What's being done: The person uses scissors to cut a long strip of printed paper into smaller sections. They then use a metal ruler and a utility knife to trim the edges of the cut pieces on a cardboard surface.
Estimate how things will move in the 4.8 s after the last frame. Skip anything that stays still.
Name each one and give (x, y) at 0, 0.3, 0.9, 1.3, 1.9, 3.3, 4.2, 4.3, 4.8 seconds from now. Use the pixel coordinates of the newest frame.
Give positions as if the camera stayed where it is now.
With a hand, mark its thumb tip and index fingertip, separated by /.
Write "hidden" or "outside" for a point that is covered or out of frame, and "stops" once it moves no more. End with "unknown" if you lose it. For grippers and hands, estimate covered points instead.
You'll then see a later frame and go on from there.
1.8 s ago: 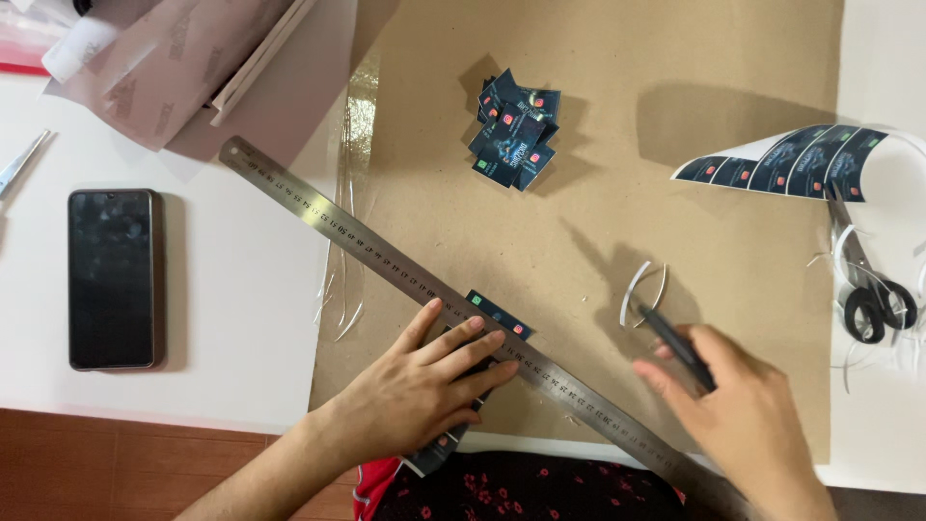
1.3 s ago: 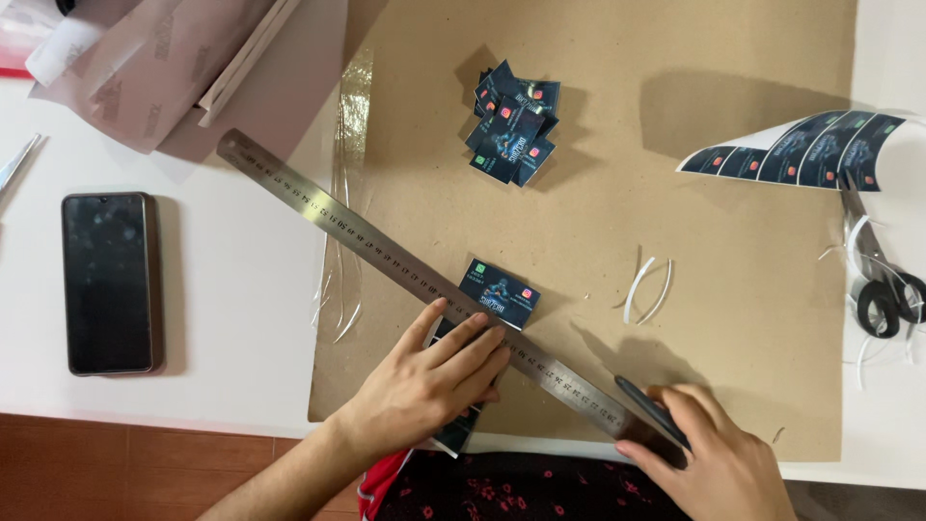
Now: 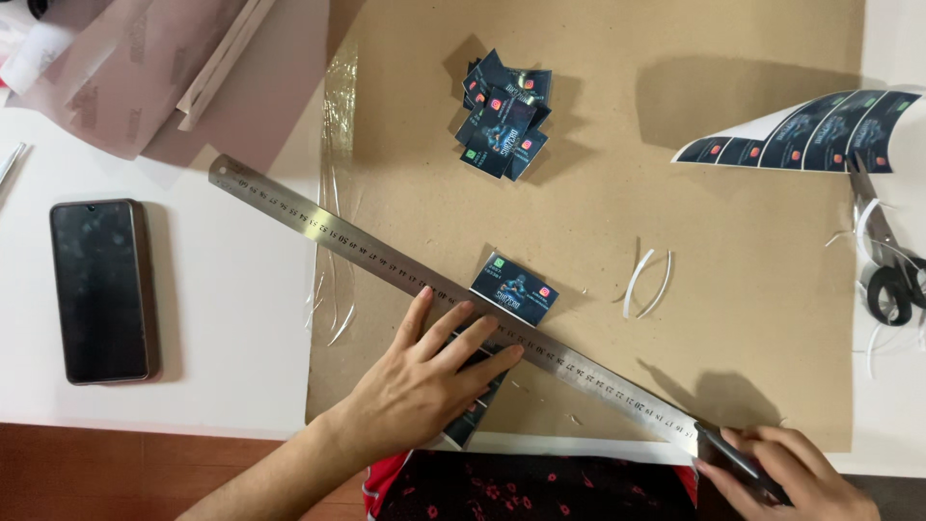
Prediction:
black utility knife: (741, 463) (731, 465) (727, 469) (725, 470) (727, 469) (531, 322) (598, 363) (604, 364) (569, 288)
strip of dark printed cards: (483, 352) (483, 352) (485, 350) (484, 351) (484, 349) (481, 355) (472, 396) (473, 395) (473, 378)
right hand: (702, 450)/(729, 437) (707, 455)/(723, 423) (707, 456)/(724, 432) (703, 458)/(722, 425) (707, 466)/(725, 422) (544, 354)/(509, 299) (632, 406)/(581, 342) (637, 406)/(585, 343) (553, 328)/(568, 275)

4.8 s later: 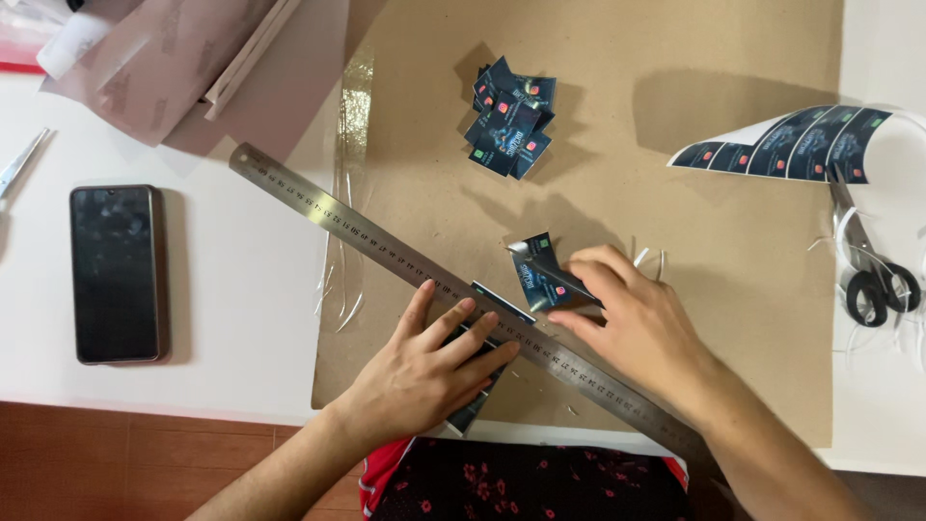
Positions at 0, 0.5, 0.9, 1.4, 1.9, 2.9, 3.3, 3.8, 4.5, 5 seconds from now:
black utility knife: (570, 282) (555, 221) (592, 268) (631, 377) (623, 376) (765, 486) (765, 482) (759, 488) (521, 303) (517, 305)
dark printed card: (540, 272) (544, 150) (522, 84) stops
right hand: (554, 320)/(569, 270) (548, 200)/(552, 193) (568, 302)/(579, 259) (602, 404)/(620, 360) (611, 400)/(628, 368) (748, 499)/(747, 464) (742, 506)/(749, 456) (820, 485)/(813, 447) (540, 326)/(521, 299) (539, 330)/(518, 305)

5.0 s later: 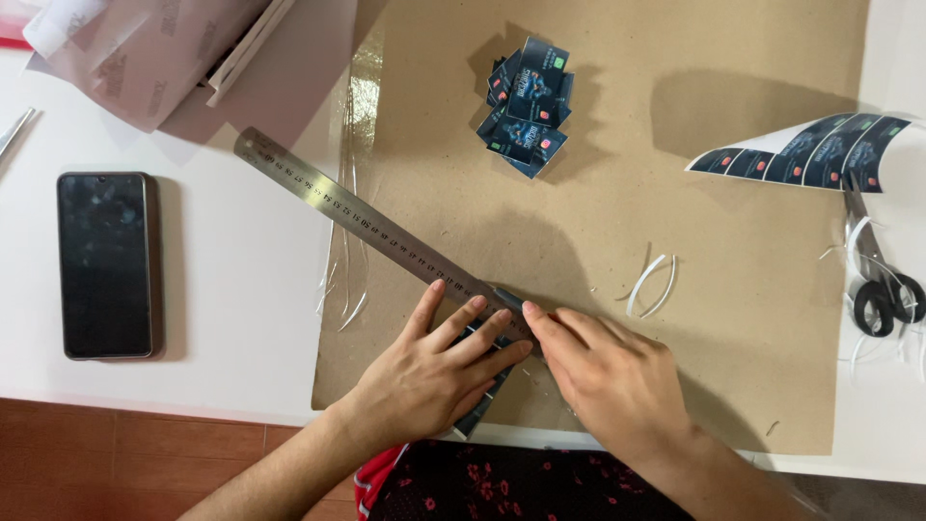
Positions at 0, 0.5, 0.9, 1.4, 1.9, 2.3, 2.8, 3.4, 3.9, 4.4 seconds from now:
steel ruler: (528, 331) (527, 329) (527, 329) (511, 355) stops
black utility knife: (527, 308) (559, 332) (599, 356) (594, 353) (609, 371) (608, 395) (615, 395) (618, 398) (617, 396) (609, 389)
strip of dark printed cards: (485, 366) (482, 366) (484, 365) (482, 359) (486, 344) stops
narrow white paper sliver: hidden hidden (568, 355) (539, 387) (556, 388) stops
left hand: (493, 383)/(526, 346) (495, 379)/(527, 344) (496, 381)/(526, 345) (491, 380)/(508, 358) (479, 375)/(504, 358) stops
right hand: (548, 334)/(528, 309) (587, 372)/(559, 328) (631, 403)/(603, 355) (558, 413)/(611, 357) (576, 419)/(613, 366) (585, 439)/(610, 386) (584, 435)/(611, 387) (592, 431)/(613, 385) (592, 431)/(611, 387) (593, 430)/(610, 374)

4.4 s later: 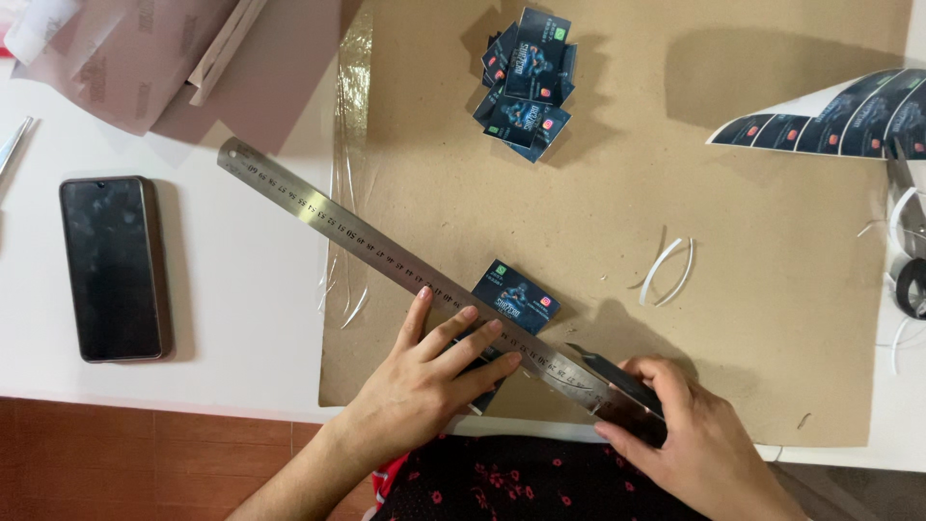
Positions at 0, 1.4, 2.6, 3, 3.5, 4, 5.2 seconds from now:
black utility knife: (624, 382) (546, 341) (578, 266) (598, 97) (607, 309) (593, 335) (527, 336)
strip of dark printed cards: (491, 337) (490, 338) (479, 376) (477, 378) (482, 360) stops
dark printed card: hidden hidden (529, 285) (535, 107) (537, 100) stops
left hand: (482, 378)/(514, 359) (472, 379)/(515, 357) (472, 380)/(510, 361) (474, 393)/(511, 364) stops
right hand: (607, 424)/(624, 366) (570, 383)/(533, 320) (561, 292)/(580, 278) (559, 134)/(596, 138) (583, 332)/(605, 318) (577, 349)/(591, 339) (542, 356)/(526, 335)

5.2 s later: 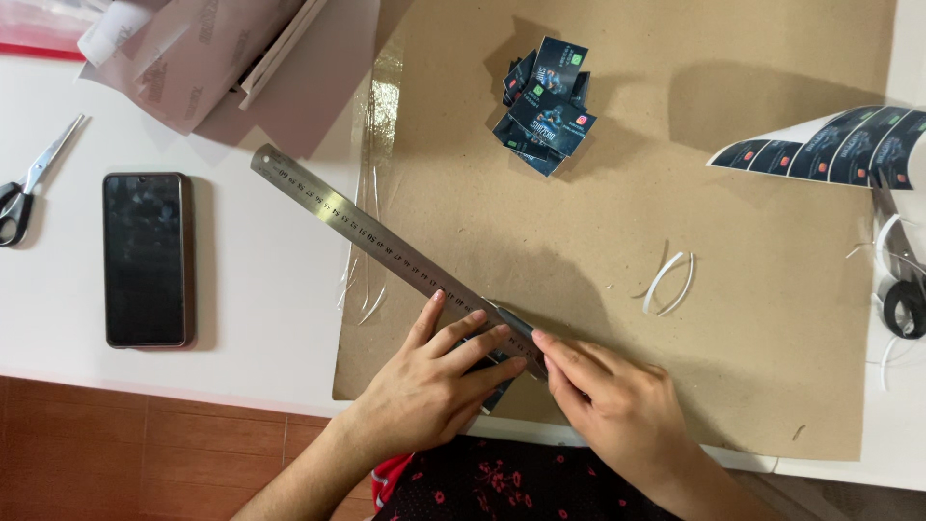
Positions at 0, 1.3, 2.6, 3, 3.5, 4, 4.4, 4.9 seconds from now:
black utility knife: (537, 336) (582, 374) (715, 271) (575, 257) (572, 261) outside outside outside
strip of dark printed cards: (493, 363) (491, 367) (508, 334) stops
curved white paper trimming: (657, 278) (657, 278) (763, 258) (758, 272) stops
left hand: (482, 393)/(522, 362) (480, 393)/(521, 363) (510, 362)/(528, 355) (506, 382)/(520, 367) (507, 420)/(521, 374) (506, 414)/(520, 373) (499, 414)/(512, 383) (500, 427)/(523, 375)
right hand: (551, 355)/(537, 334) (608, 416)/(586, 369) (657, 304)/(711, 295) (538, 321)/(601, 265) (541, 319)/(601, 267) outside/(749, 480) outside/(763, 473) outside/(756, 472)

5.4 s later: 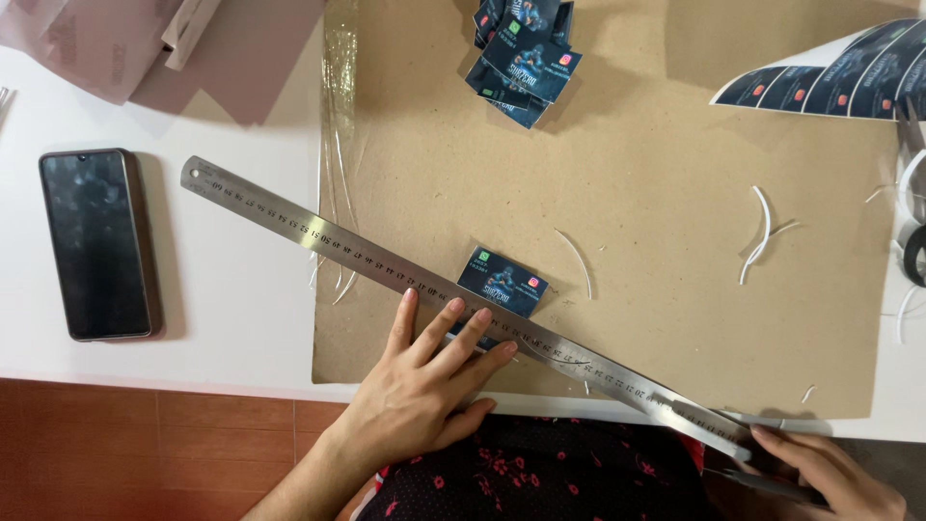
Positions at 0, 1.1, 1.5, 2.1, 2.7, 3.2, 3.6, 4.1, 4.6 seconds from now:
black utility knife: (773, 486) (813, 482) (546, 323) (512, 313) (531, 323) (575, 343) (613, 365) (554, 219) (574, 139)
strip of dark printed cards: (493, 300) (496, 297) (494, 301) (494, 299) (493, 299) (492, 300) (472, 333) stops
dark printed card: hidden hidden hidden hidden hidden hidden (500, 281) (502, 281) (535, 121)
left hand: (490, 401)/(511, 348) (475, 417)/(511, 344) (465, 373)/(512, 346) (465, 374)/(511, 344) (462, 373)/(511, 343) (460, 371)/(510, 344) (451, 376)/(509, 345) stops
right hand: (783, 496)/(762, 429) (788, 481)/(782, 422) (594, 358)/(575, 326) (532, 334)/(508, 308) (552, 353)/(525, 317) (603, 380)/(577, 340) (629, 378)/(612, 349) (533, 276)/(559, 274) (523, 231)/(570, 217)

